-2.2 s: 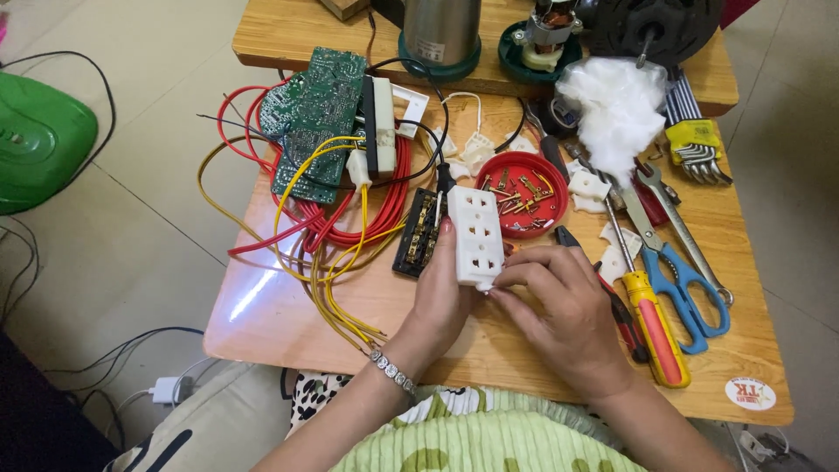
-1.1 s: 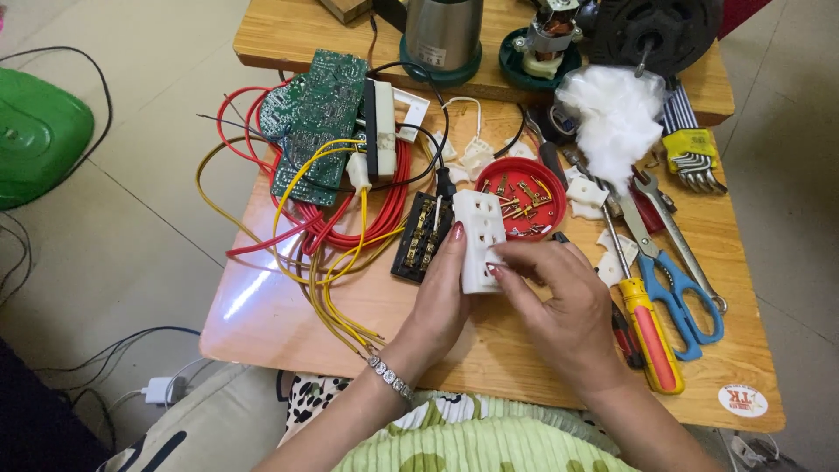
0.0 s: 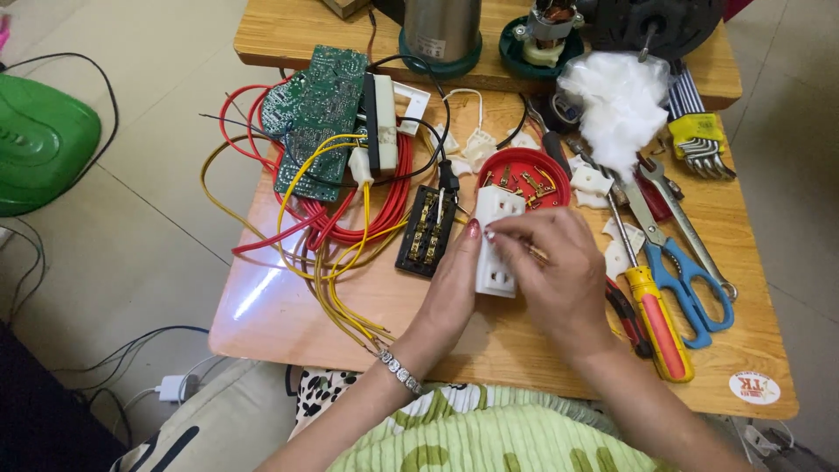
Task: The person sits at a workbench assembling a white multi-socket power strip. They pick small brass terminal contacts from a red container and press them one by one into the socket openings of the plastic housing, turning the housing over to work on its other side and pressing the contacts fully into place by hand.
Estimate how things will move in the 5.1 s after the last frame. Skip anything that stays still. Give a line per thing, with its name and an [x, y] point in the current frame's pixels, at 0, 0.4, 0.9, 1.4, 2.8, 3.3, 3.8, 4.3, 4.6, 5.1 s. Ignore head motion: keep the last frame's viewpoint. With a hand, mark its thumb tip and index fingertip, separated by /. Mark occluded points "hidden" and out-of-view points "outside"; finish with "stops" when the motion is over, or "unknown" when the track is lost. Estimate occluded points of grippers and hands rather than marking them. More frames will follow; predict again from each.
small white cotton wad: hidden hidden hidden hidden hidden [515, 216] [519, 223] [516, 229] [517, 233] [499, 248]
left hand: [480, 222]/[488, 213] [479, 228]/[491, 207] [478, 230]/[492, 200] [481, 231]/[492, 196] [462, 228]/[474, 202] [464, 227]/[484, 206] [461, 225]/[489, 215] [457, 225]/[497, 233] [459, 224]/[499, 228] [452, 223]/[481, 216]
right hand: [499, 237]/[494, 227] [507, 224]/[501, 213] [514, 214]/[509, 202] [522, 204]/[516, 192] [522, 237]/[515, 214] [527, 238]/[525, 220] [525, 239]/[524, 228] [527, 243]/[522, 232] [526, 249]/[528, 237] [507, 259]/[505, 245]

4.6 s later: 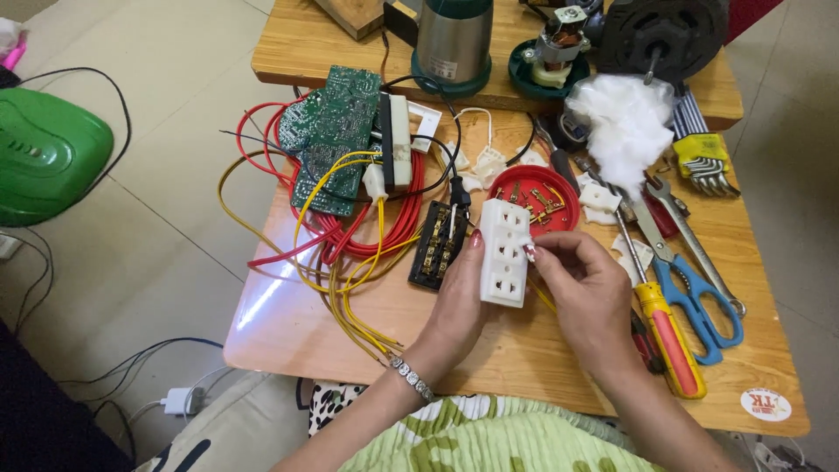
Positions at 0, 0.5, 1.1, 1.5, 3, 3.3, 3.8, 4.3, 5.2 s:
white plastic socket housing: [505, 253] [495, 251] [491, 249] [490, 246] [484, 244] [489, 246] [493, 245] [489, 246] [509, 260]
small white cotton wad: [526, 243] [509, 257] [505, 270] [507, 281] [491, 291] [485, 294] [478, 291] [525, 262] [541, 237]
left hand: [471, 233]/[508, 238] [464, 232]/[490, 226] [460, 237]/[492, 216] [457, 236]/[496, 218] [452, 236]/[493, 233] [455, 239]/[489, 238] [462, 241]/[481, 231] [473, 240]/[490, 219] [501, 242]/[484, 204]
right hand: [535, 258]/[536, 246] [517, 267]/[515, 254] [516, 282]/[511, 270] [520, 291]/[515, 280] [504, 305]/[498, 291] [497, 306]/[495, 292] [492, 304]/[490, 290] [537, 274]/[530, 265] [543, 244]/[545, 238]

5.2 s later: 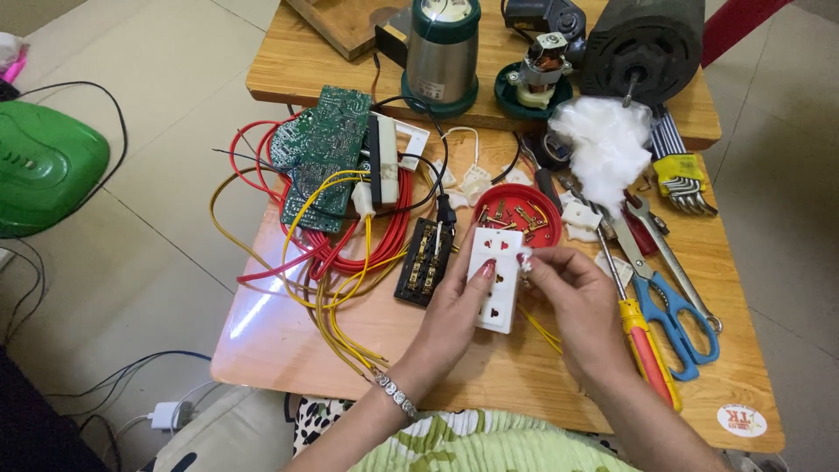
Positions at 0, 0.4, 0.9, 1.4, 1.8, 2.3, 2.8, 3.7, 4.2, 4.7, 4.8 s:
white plastic socket housing: [494, 278] [484, 273] [498, 282] [511, 279] [512, 251] [504, 270] [498, 268] [503, 273] [519, 291] [516, 284] [519, 284]
small white cotton wad: [526, 256] [508, 275] [532, 232] [550, 237] hidden hidden hidden hidden hidden hidden hidden
left hand: [485, 261]/[470, 222] [472, 257]/[463, 223] [496, 265]/[479, 224] [502, 273]/[483, 231] [494, 264]/[456, 230] [495, 267]/[459, 221] [480, 265]/[452, 225] [489, 266]/[464, 222] [511, 285]/[499, 238] [547, 323]/[499, 239] [553, 336]/[499, 243]
right hand: [527, 262]/[530, 256] [513, 283]/[513, 274] [533, 237]/[533, 227] [561, 240]/[552, 237] [575, 260]/[573, 242] [556, 296]/[541, 259] [549, 293]/[541, 271] [550, 304]/[534, 298] [547, 291]/[519, 282] [540, 295]/[532, 288] [539, 288]/[535, 289]

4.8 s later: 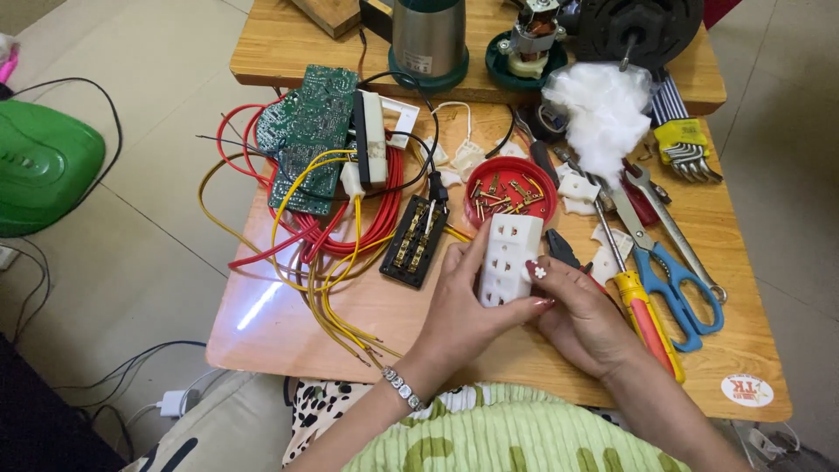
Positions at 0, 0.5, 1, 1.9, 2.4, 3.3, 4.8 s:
white plastic socket housing: [510, 262] [516, 258] [516, 261] [508, 254] [510, 259] [511, 263] [495, 242]
left hand: [544, 314]/[490, 222] [535, 300]/[499, 218] [538, 302]/[501, 220] [531, 291]/[494, 217] [521, 290]/[503, 225] [515, 296]/[517, 232] [501, 273]/[490, 211]
right hand: [531, 265]/[526, 267] [539, 245]/[534, 249] [532, 267]/[534, 254] [544, 243]/[539, 238] [534, 267]/[527, 258] [547, 244]/[535, 250] [501, 255]/[499, 243]

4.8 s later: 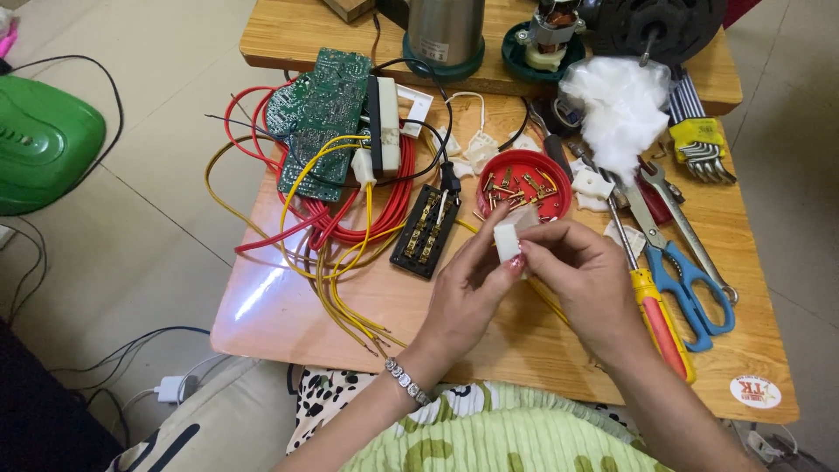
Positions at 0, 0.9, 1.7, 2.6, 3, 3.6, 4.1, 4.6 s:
left hand: [520, 266]/[509, 203] [474, 231]/[468, 196] [490, 240]/[485, 202] [487, 238]/[482, 201] [485, 236]/[480, 203] [487, 235]/[481, 203] [494, 240]/[487, 208] [489, 238]/[480, 205]
right hand: [517, 248]/[516, 237] [549, 235]/[549, 220] [537, 214]/[533, 205] [534, 213]/[529, 208] [539, 214]/[539, 206] [546, 214]/[548, 203] [552, 205]/[551, 198] [555, 214]/[560, 213]

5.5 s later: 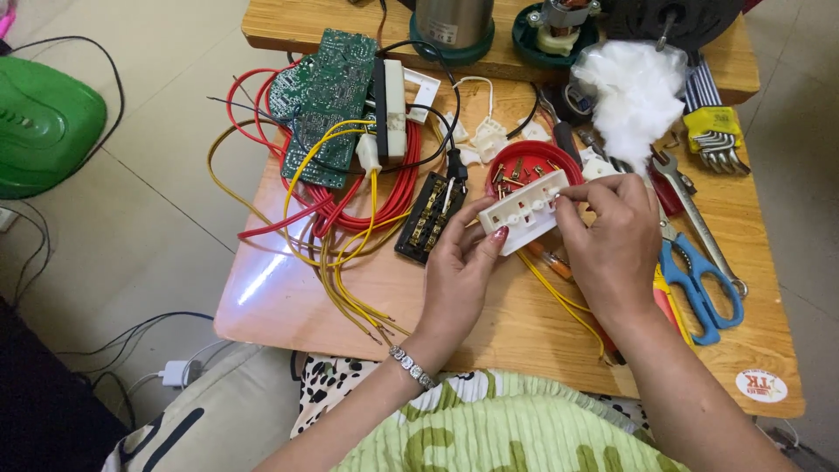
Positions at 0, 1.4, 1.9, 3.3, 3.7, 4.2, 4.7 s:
left hand: [502, 231]/[492, 197] [512, 242]/[509, 202] [510, 242]/[509, 202] [489, 225]/[489, 199] [485, 224]/[487, 198] [497, 231]/[494, 202] [493, 228]/[490, 202]
right hand: [562, 202]/[563, 199] [569, 211]/[569, 203] [543, 229]/[543, 223] [548, 220]/[548, 211] [531, 231]/[532, 224] [537, 221]/[540, 216] [538, 224]/[542, 217]

